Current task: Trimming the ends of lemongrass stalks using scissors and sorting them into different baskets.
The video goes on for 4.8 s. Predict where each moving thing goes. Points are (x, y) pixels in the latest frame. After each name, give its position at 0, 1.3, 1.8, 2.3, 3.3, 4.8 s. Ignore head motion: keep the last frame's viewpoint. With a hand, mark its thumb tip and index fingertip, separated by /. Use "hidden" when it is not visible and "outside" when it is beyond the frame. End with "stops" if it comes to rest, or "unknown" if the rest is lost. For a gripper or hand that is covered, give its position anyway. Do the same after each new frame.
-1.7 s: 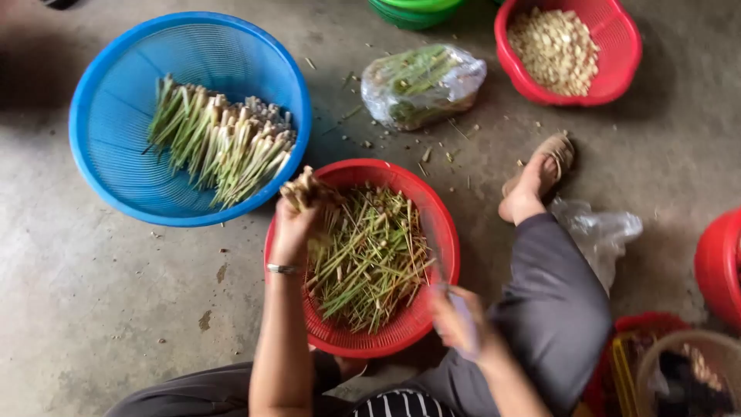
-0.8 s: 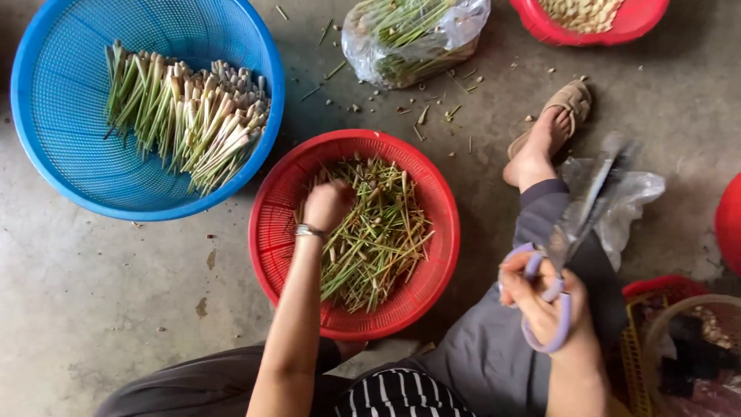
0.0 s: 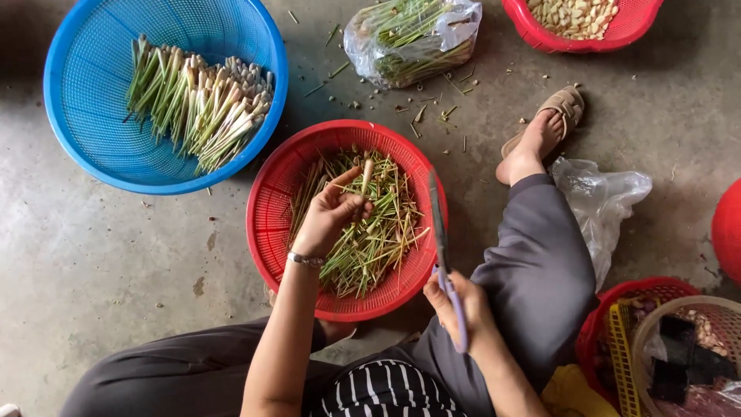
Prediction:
scissors with lavender handles: (443, 266) (384, 283) (420, 270) (411, 269) (394, 276) (380, 285)
bunch of lemongrass stalks: (364, 188) (296, 200) (304, 229) (312, 216) (365, 287) (295, 215)
left hand: (357, 196)/(359, 170) (290, 188)/(314, 170) (295, 236)/(294, 239) (302, 232)/(303, 225) (371, 240)/(380, 228) (309, 207)/(316, 202)
right hand: (427, 287)/(429, 298) (396, 293)/(376, 320) (395, 292)/(405, 299) (391, 291)/(400, 300) (378, 300)/(378, 306) (388, 294)/(372, 320)

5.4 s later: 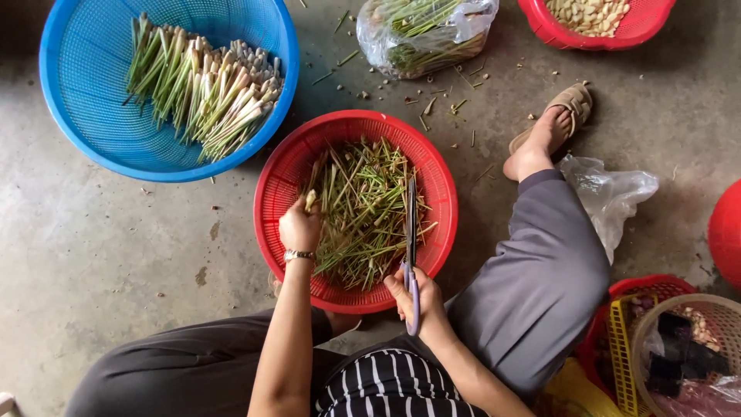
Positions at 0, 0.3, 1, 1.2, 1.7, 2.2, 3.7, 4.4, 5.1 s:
scissors with lavender handles: (410, 259) (399, 269) (392, 271) (401, 270) (423, 263) (412, 276) (411, 263) (378, 277) (403, 269)
bunch of lemongrass stalks: (311, 204) (307, 186) (321, 199) (291, 185) (359, 208) (355, 214) (315, 172) (298, 178) (313, 178)
left hand: (317, 207)/(313, 206) (323, 193)/(308, 168) (331, 197)/(340, 192) (296, 181)/(296, 164) (363, 210)/(361, 210) (359, 226)/(366, 206) (310, 185)/(310, 183) (310, 172)/(305, 166) (314, 195)/(309, 191)
right hand: (388, 279)/(394, 286) (395, 282)/(386, 300) (398, 280)/(384, 305) (397, 284)/(393, 307) (396, 285)/(400, 287) (400, 282)/(400, 283) (395, 283)/(402, 301) (390, 285)/(366, 313) (398, 280)/(392, 307)

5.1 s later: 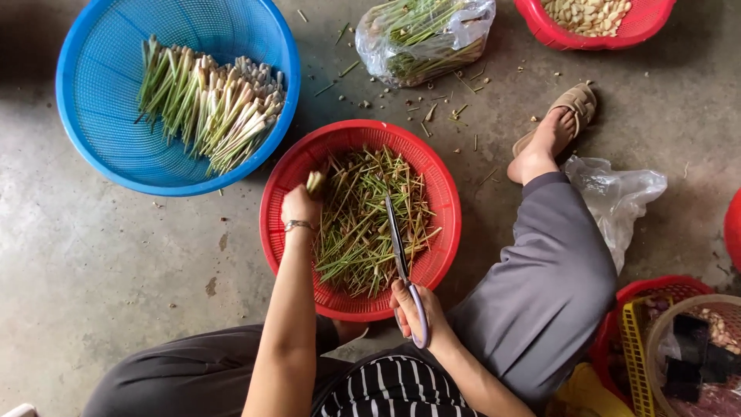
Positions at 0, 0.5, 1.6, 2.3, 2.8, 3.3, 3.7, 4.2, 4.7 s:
scissors with lavender handles: (404, 272) (414, 265) (406, 270) (384, 277) (488, 261) (445, 266) (428, 271) (455, 262) (460, 257)
bunch of lemongrass stalks: (313, 186) (302, 197) (327, 202) (297, 198) (353, 214) (339, 194) (353, 213) (299, 197) (370, 225)
left hand: (315, 203)/(310, 199) (318, 209)/(319, 202) (343, 214)/(337, 204) (311, 192)/(321, 188) (356, 226)/(347, 218) (363, 202)/(352, 210) (371, 225)/(369, 222) (321, 194)/(328, 192) (369, 238)/(360, 232)
right hand: (399, 283)/(395, 311) (406, 278)/(401, 303) (397, 275)/(406, 299) (396, 288)/(377, 313) (449, 290)/(452, 279) (438, 283)/(435, 296) (415, 286)/(429, 290) (446, 277)/(439, 295) (451, 274)/(438, 292)

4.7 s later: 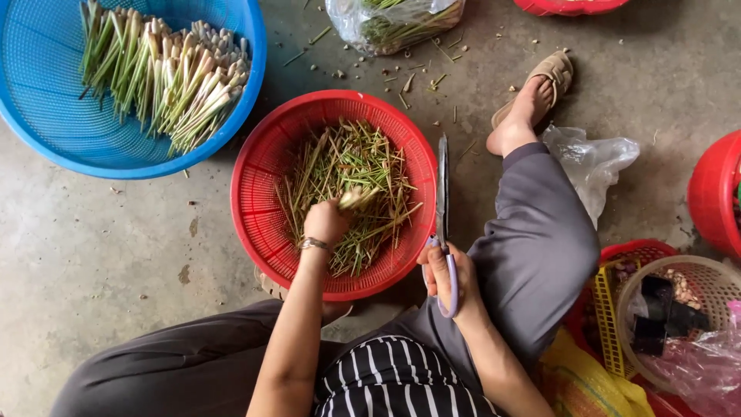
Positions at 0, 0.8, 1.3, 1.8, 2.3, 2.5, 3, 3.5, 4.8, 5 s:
scissors with lavender handles: (442, 229) (412, 240) (411, 242) (379, 264) (450, 239) (525, 221) (475, 219) (466, 219) (421, 248) (407, 250)
bunch of lemongrass stalks: (351, 200) (324, 184) (321, 180) (276, 168) (338, 191) (380, 232) (375, 232) (311, 196) (326, 179) (337, 191)
left hand: (350, 214)/(341, 208) (343, 201)/(339, 200) (346, 200)/(339, 196) (300, 162)/(303, 151) (352, 195)/(354, 194) (368, 238)/(368, 237) (369, 240)/(363, 238) (330, 217)/(323, 216) (352, 186)/(349, 186) (358, 197)/(354, 199)
right hand: (433, 246)/(420, 264) (401, 251)/(410, 262) (397, 255)/(411, 267) (399, 273)/(369, 300) (439, 256)/(427, 277) (505, 250)/(473, 258) (463, 240)/(442, 254) (453, 241)/(434, 256) (408, 262)/(420, 269) (395, 268)/(411, 270)

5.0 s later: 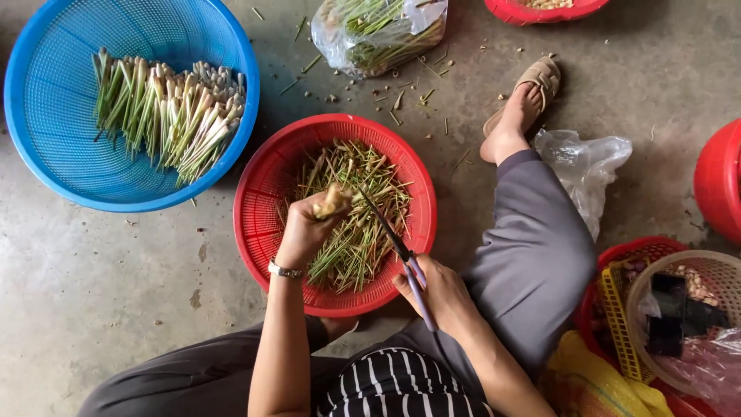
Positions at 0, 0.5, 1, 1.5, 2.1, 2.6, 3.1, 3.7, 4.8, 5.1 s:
scissors with lavender handles: (405, 257) (409, 247) (390, 270) (377, 279) (387, 271) (419, 246) (398, 261) (398, 266) (388, 235) (418, 241)
bunch of lemongrass stalks: (331, 204) (247, 189) (273, 199) (290, 205) (280, 200) (341, 207) (323, 209) (333, 226) (361, 251) (354, 244)
left hand: (352, 208)/(348, 210) (272, 176)/(272, 173) (300, 192)/(315, 194) (315, 207)/(322, 199) (309, 202)/(317, 195) (334, 217)/(331, 211) (334, 225)/(331, 208) (336, 242)/(339, 221) (364, 270)/(366, 255) (361, 266)/(359, 254)
right hand: (394, 276)/(411, 277) (405, 261)/(409, 278) (404, 279)/(382, 307) (401, 286)/(376, 326) (407, 274)/(379, 314) (405, 259)/(398, 280) (386, 280)/(397, 286) (384, 282)/(406, 295) (387, 255)/(395, 257) (398, 251)/(407, 246)

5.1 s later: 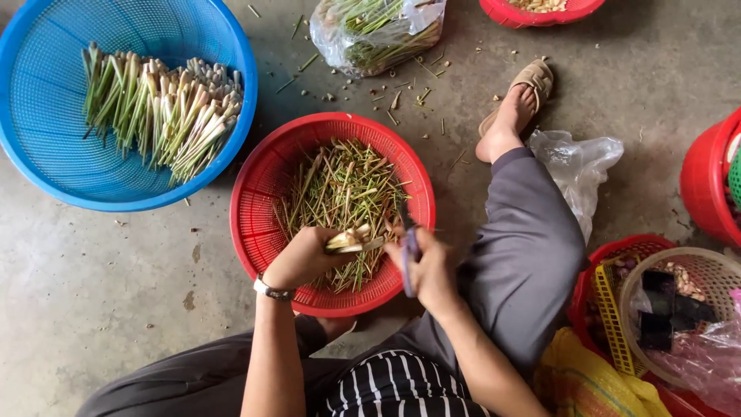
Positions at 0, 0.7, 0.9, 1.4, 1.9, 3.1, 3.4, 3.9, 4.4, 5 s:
scissors with lavender handles: (408, 237) (366, 278) (363, 267) (450, 232) (459, 223) (387, 259) (356, 271) (378, 256) stops
bunch of lemongrass stalks: (345, 242) (244, 209) (259, 211) (333, 238) (278, 216) (257, 181) (263, 200) (296, 199) (287, 208) (285, 210)
left hand: (352, 264)/(350, 252) (258, 195)/(261, 182) (279, 198)/(284, 190) (333, 249)/(321, 231) (297, 233)/(295, 231) (281, 183)/(273, 179) (289, 196)/(285, 194) (305, 209)/(296, 207) (310, 216)/(307, 218) (304, 215)/(309, 203)
right hand: (389, 248)/(397, 243) (383, 287)/(361, 320) (376, 276)/(357, 307) (420, 258)/(425, 271) (428, 247)/(430, 260) (389, 271)/(379, 295) (370, 277)/(348, 306) (370, 268)/(373, 294) (372, 269)/(371, 293) (378, 270)/(373, 290)

